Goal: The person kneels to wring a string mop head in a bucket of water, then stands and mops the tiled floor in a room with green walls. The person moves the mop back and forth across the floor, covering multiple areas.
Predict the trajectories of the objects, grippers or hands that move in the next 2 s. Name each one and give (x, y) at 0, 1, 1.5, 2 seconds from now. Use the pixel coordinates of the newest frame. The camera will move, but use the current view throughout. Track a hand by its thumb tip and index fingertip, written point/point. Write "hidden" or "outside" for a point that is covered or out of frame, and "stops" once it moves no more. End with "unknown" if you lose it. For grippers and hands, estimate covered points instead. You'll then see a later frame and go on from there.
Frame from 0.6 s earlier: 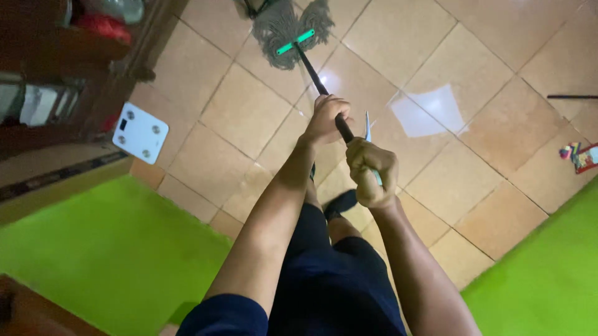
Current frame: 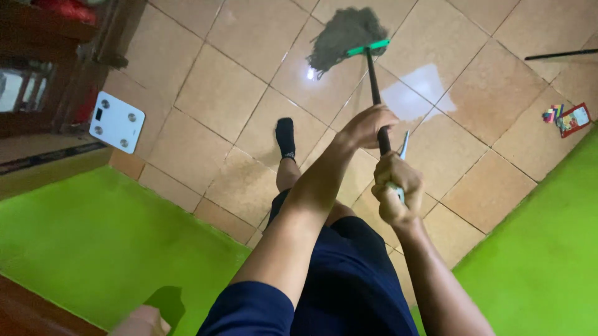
gray string mop with black handle: (372, 75) (344, 37) (320, 9) (262, 8)
left hand: (390, 138)/(384, 132) (374, 106)/(366, 103) (371, 80)/(359, 81) (317, 77)/(304, 76)
right hand: (377, 176)/(377, 187) (379, 134)/(375, 152) (378, 103)/(381, 113) (305, 80)/(307, 98)

